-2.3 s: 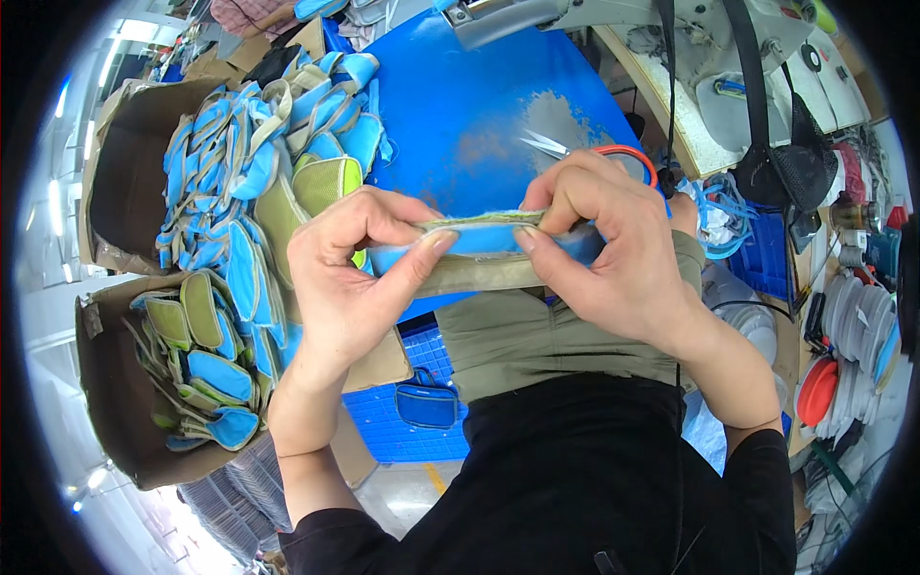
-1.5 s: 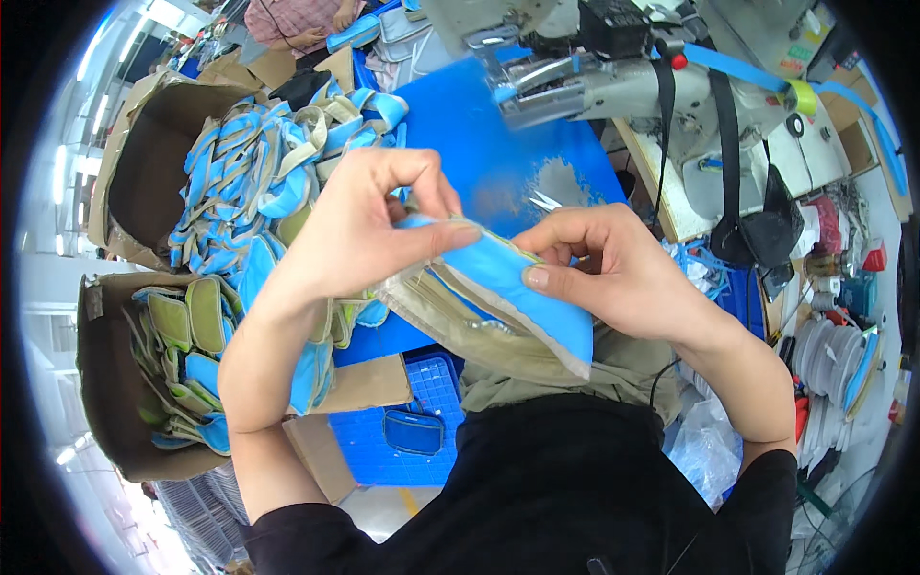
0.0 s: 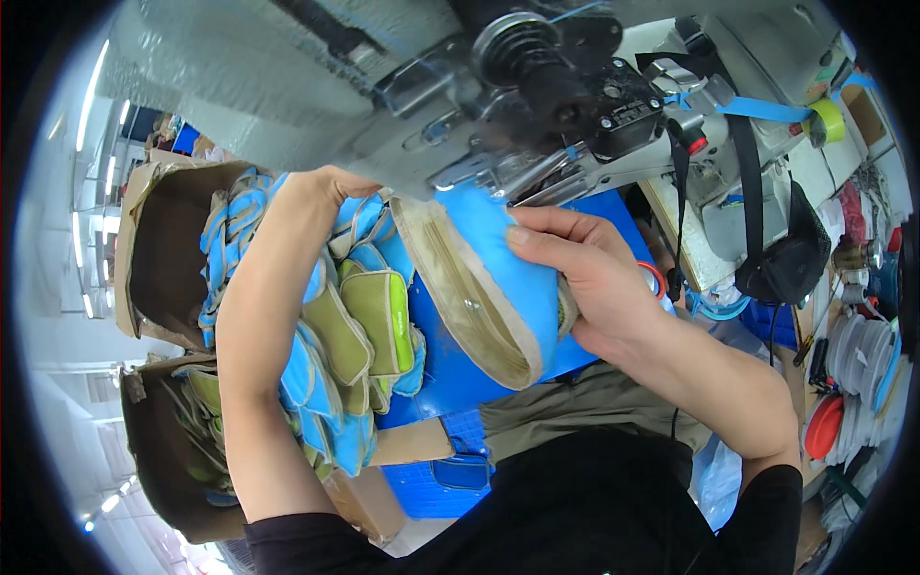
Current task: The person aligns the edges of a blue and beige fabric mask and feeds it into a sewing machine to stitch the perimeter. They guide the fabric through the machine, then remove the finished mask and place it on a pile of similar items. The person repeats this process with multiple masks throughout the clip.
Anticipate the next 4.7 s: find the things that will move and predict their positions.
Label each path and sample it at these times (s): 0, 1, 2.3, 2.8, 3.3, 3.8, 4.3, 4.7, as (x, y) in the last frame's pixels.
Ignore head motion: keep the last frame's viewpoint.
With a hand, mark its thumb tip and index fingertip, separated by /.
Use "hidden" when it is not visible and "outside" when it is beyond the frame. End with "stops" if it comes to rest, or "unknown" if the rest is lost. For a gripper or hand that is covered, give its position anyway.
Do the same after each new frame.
blue and beige fabric piece: (480, 282) (484, 264) (497, 280) (520, 318) (485, 280) (496, 257) (485, 239) (489, 236)
left hand: (437, 148)/(434, 114) (424, 82)/(405, 61) (497, 292)/(518, 275) (483, 306)/(469, 276) (453, 250)/(431, 230) (525, 276)/(526, 263) (512, 250)/(512, 229) (504, 250)/(507, 225)
right hand: (513, 233)/(496, 225) (515, 220)/(502, 214) (559, 327)/(551, 312) (550, 377)/(549, 386) (545, 265)/(565, 224) (528, 280)/(530, 260) (511, 250)/(515, 236) (510, 275)/(517, 254)

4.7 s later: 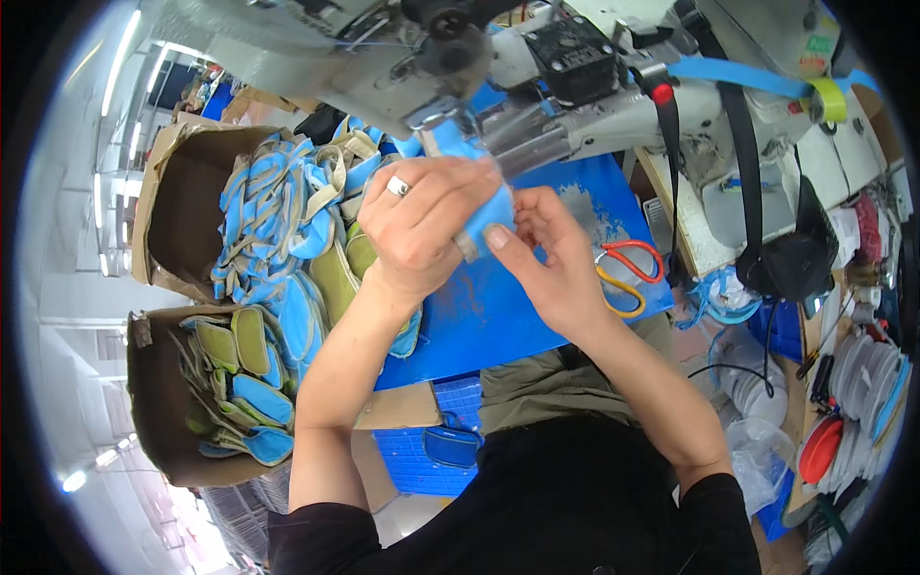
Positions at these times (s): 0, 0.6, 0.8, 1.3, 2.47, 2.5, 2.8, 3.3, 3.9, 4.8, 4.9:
blue and beige fabric piece: (471, 190) (453, 208) (461, 209) (472, 196) (479, 206) (481, 206) (483, 210) (466, 219) (479, 212) (461, 229) (460, 229)
left hand: (485, 205)/(487, 179) (463, 203)/(437, 171) (478, 207)/(463, 187) (493, 211)/(492, 191) (479, 215)/(486, 192) (479, 215)/(487, 191) (480, 204)/(484, 187) (462, 207)/(443, 175) (473, 208)/(482, 179) (473, 206)/(471, 175) (476, 206)/(475, 172)
right hand: (489, 228)/(500, 211) (483, 206)/(501, 182) (477, 205)/(491, 191) (495, 201)/(500, 183) (501, 201)/(501, 182) (501, 202)/(501, 183) (505, 198)/(495, 176) (490, 214)/(485, 191) (508, 220)/(496, 202) (497, 226)/(496, 209) (497, 228)/(495, 211)

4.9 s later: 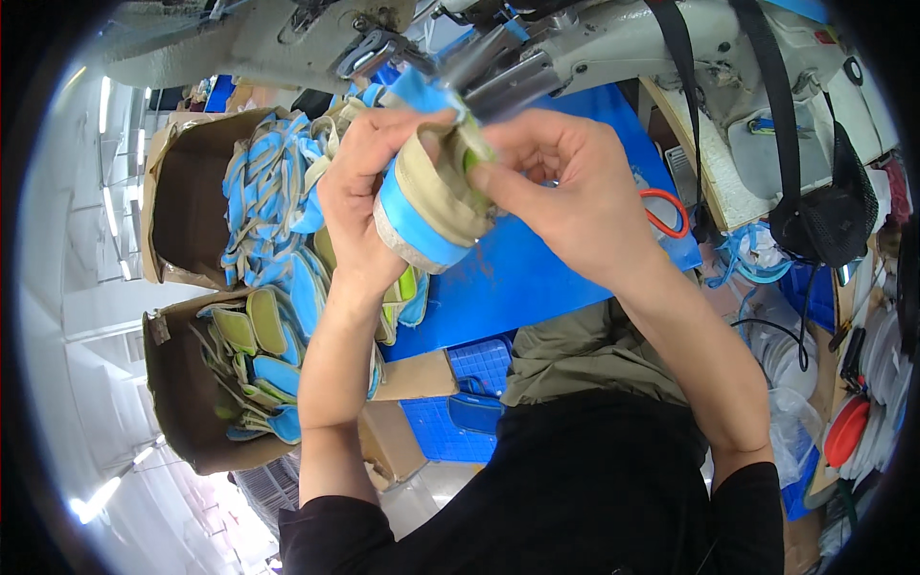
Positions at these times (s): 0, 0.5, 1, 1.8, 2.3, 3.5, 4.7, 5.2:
blue and beige fabric piece: (434, 184) (448, 177) (449, 157) (417, 162) (447, 156) (434, 146) (444, 154) (462, 162)
left hand: (449, 155)/(445, 117) (467, 178)/(464, 122) (445, 153)/(453, 102) (434, 142)/(427, 97) (441, 155)/(448, 115) (417, 119)/(435, 108) (426, 113)/(433, 100) (470, 123)/(447, 95)
right hand: (477, 179)/(477, 159) (484, 174)/(479, 159) (477, 148)/(470, 134) (466, 145)/(465, 134) (479, 149)/(478, 137) (475, 151)/(481, 125) (472, 152)/(479, 129) (498, 155)/(492, 133)

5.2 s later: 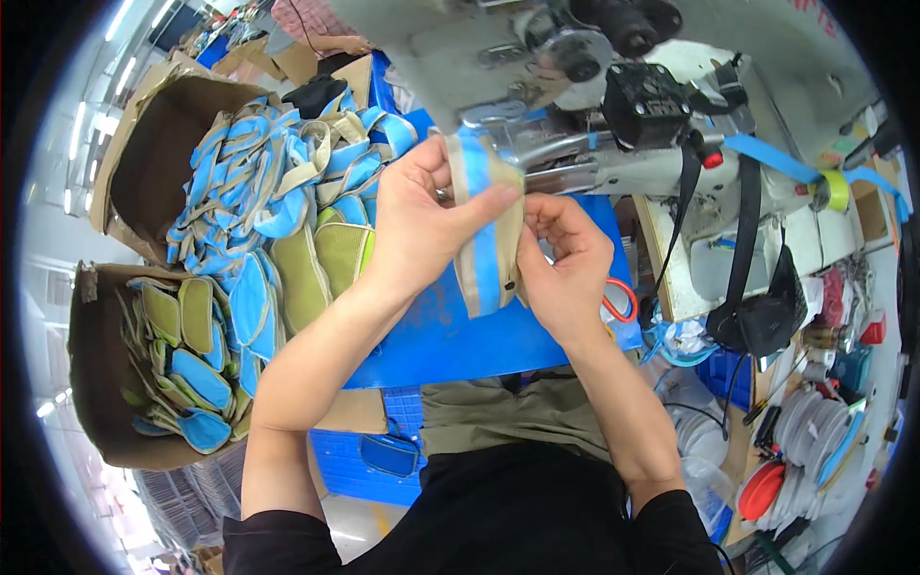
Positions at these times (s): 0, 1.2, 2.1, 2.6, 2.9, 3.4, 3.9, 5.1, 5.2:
blue and beige fabric piece: (484, 223) (499, 238) (488, 263) (495, 253) (492, 231) (488, 217) (487, 212) (477, 196) (479, 193)
left hand: (510, 193)/(495, 159) (531, 217)/(517, 182) (510, 251)/(511, 245) (532, 250)/(529, 248) (523, 209)/(519, 213) (508, 183)/(508, 187) (507, 198)/(510, 193) (500, 202)/(503, 187) (502, 197)/(502, 182)
right hand: (513, 224)/(515, 204) (533, 250)/(522, 213) (526, 303)/(527, 287) (541, 309)/(538, 292) (531, 281)/(529, 264) (523, 250)/(520, 239) (522, 247)/(520, 231) (509, 227)/(517, 196) (507, 224)/(515, 194)

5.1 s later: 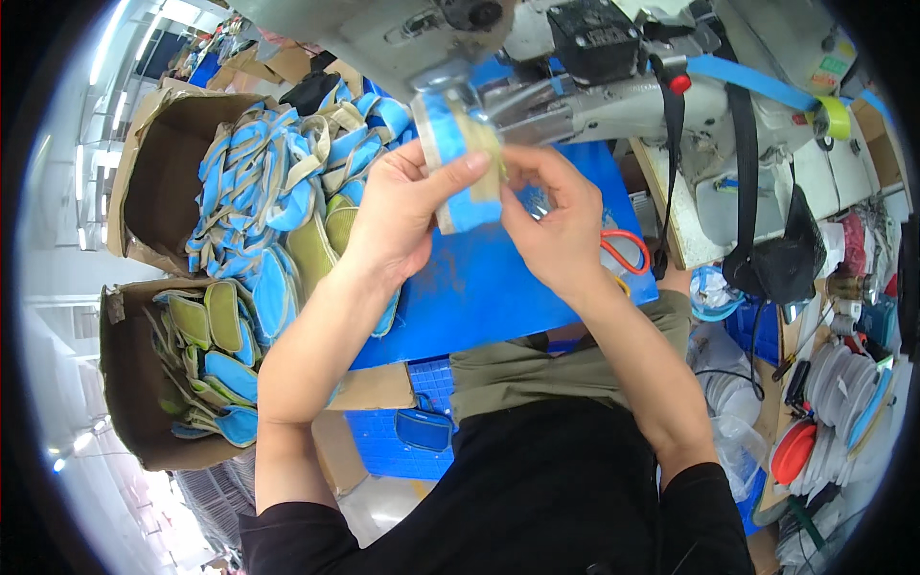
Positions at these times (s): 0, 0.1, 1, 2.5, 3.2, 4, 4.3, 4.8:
left hand: (479, 162)/(484, 149) (481, 158)/(483, 144) (481, 154)/(480, 132) (481, 140)/(469, 114) (479, 152)/(465, 111) (485, 133)/(470, 102) (492, 129)/(471, 102) (478, 147)/(462, 119)

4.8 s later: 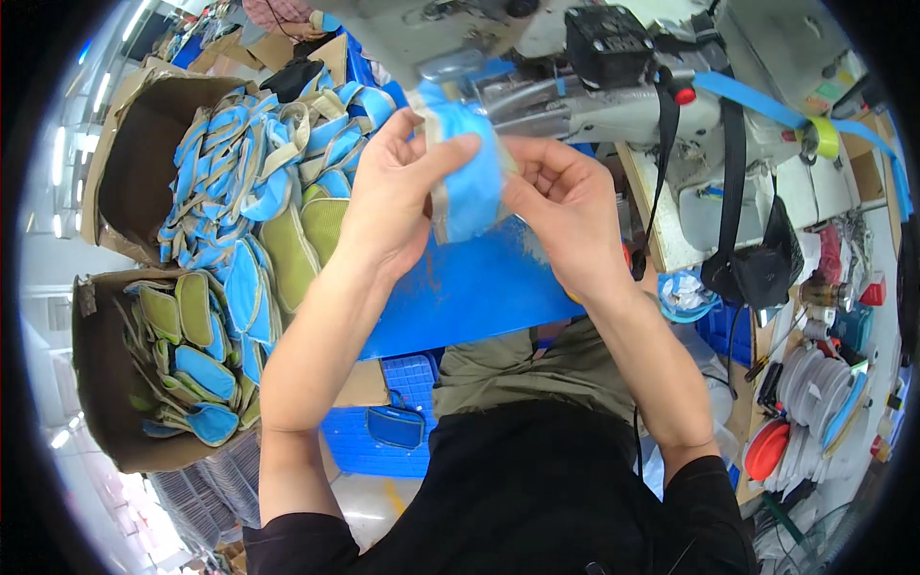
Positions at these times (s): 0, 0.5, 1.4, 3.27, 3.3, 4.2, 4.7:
blue and beige fabric piece: (463, 165) (453, 168) (452, 154) (450, 151) (450, 152) (463, 194) (470, 193)
left hand: (473, 141)/(456, 112) (444, 142)/(462, 139) (465, 149)/(464, 131) (477, 145)/(455, 104) (480, 145)/(458, 104) (489, 130)/(456, 90) (485, 128)/(452, 87)
right hand: (495, 177)/(489, 148) (490, 192)/(490, 167) (488, 175)/(496, 147) (462, 185)/(477, 168) (464, 186)/(479, 169) (488, 185)/(486, 158) (591, 131)/(583, 113)

